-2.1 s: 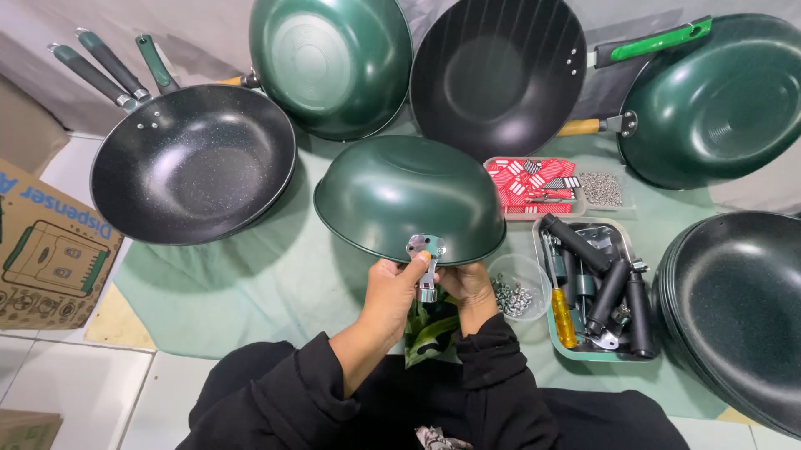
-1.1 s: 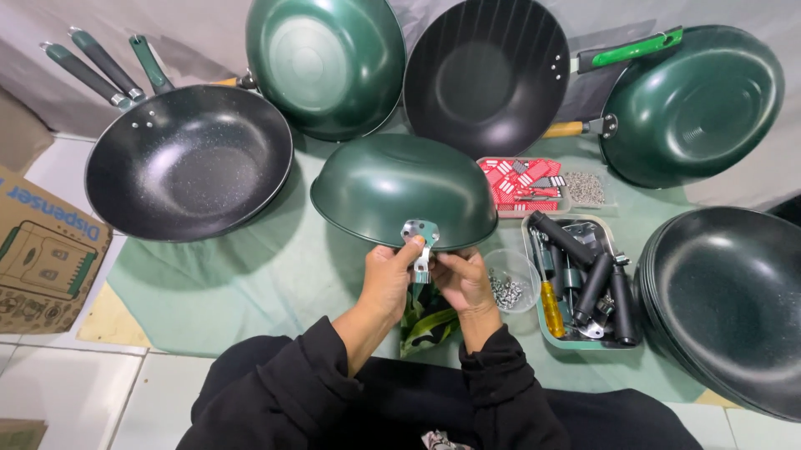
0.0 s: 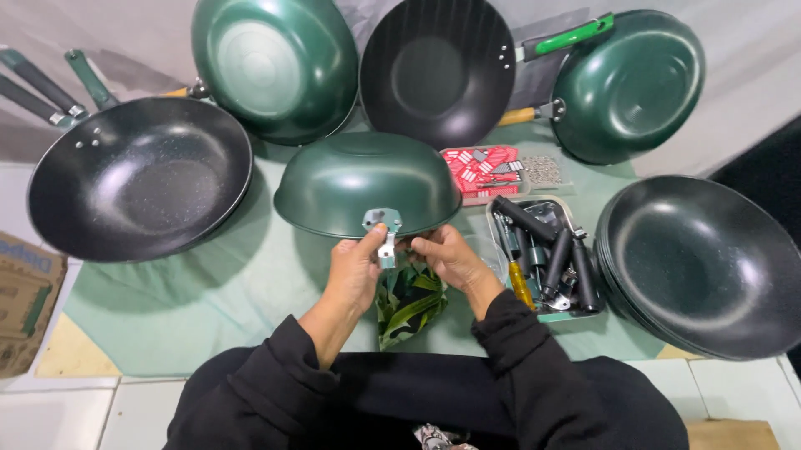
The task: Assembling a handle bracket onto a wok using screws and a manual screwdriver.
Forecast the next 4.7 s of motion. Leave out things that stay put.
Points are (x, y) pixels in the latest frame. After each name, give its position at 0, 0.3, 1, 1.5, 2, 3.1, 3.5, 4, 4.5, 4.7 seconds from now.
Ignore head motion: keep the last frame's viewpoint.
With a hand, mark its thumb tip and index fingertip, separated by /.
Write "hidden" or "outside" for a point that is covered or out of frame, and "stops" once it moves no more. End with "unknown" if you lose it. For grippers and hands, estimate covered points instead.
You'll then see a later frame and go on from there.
right hand: (410, 242)/(410, 226) (451, 266)/(451, 257) (474, 259)/(478, 262) (483, 257)/(478, 258) (472, 278)/(467, 276) (470, 253)/(476, 261) (466, 252)/(474, 262) (476, 244)/(479, 244) (409, 219)/(400, 221) (400, 223)/(399, 227)

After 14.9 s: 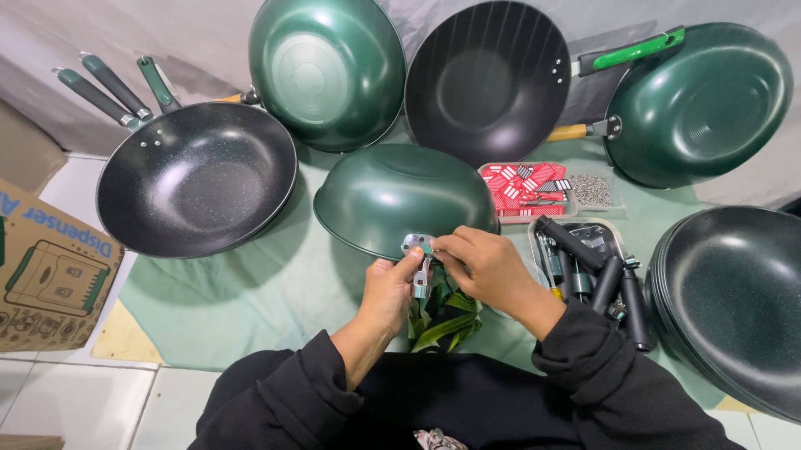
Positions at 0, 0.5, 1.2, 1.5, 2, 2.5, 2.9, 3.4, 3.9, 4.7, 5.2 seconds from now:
left hand: (417, 252)/(417, 247) (417, 251)/(417, 247) (420, 245)/(417, 253) (420, 244)/(420, 249) (424, 246)/(420, 259) (427, 239)/(425, 260) (420, 245)/(420, 248) (423, 233)/(421, 246) stops
right hand: (442, 246)/(437, 250) (439, 249)/(438, 247) (438, 247)/(438, 249) (439, 249)/(435, 249) (436, 251)/(440, 249) (434, 246)/(439, 242) (434, 246)/(441, 244) (436, 236)/(441, 237) (431, 236)/(446, 238) (556, 242)/(559, 241) (525, 281)/(525, 276)

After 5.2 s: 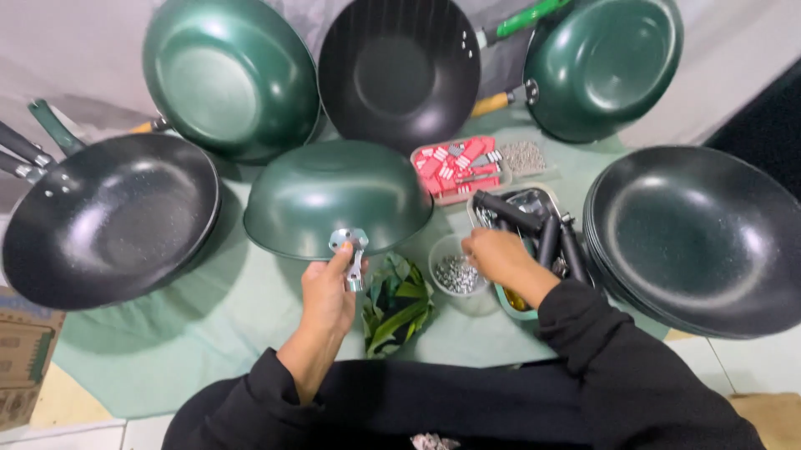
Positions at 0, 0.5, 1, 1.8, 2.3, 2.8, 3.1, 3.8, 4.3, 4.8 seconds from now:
green wok without handle: (338, 200) (337, 203) (335, 202) (336, 203) (333, 200) (334, 203) (334, 205) (332, 203) (327, 202) (323, 206)
right hand: (473, 260)/(473, 254) (452, 283)/(455, 274) (455, 263)/(458, 260) (455, 257)/(455, 257) (450, 260)/(456, 256) (452, 266)/(459, 260) (455, 268)/(457, 264) (403, 292)/(403, 291) (357, 264)/(352, 271) (364, 244)/(354, 246)

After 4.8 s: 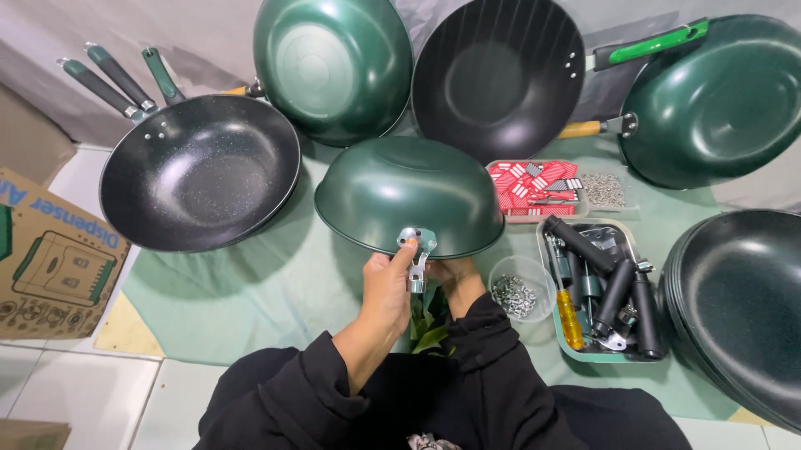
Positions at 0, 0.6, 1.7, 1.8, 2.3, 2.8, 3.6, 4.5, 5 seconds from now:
right hand: (437, 244)/(425, 244) (437, 250)/(433, 238) (438, 251)/(428, 235) (441, 247)/(430, 229) (429, 255)/(439, 246) (430, 291)/(424, 279) (534, 288)/(528, 287) (521, 284)/(526, 289) (526, 287)/(529, 292)

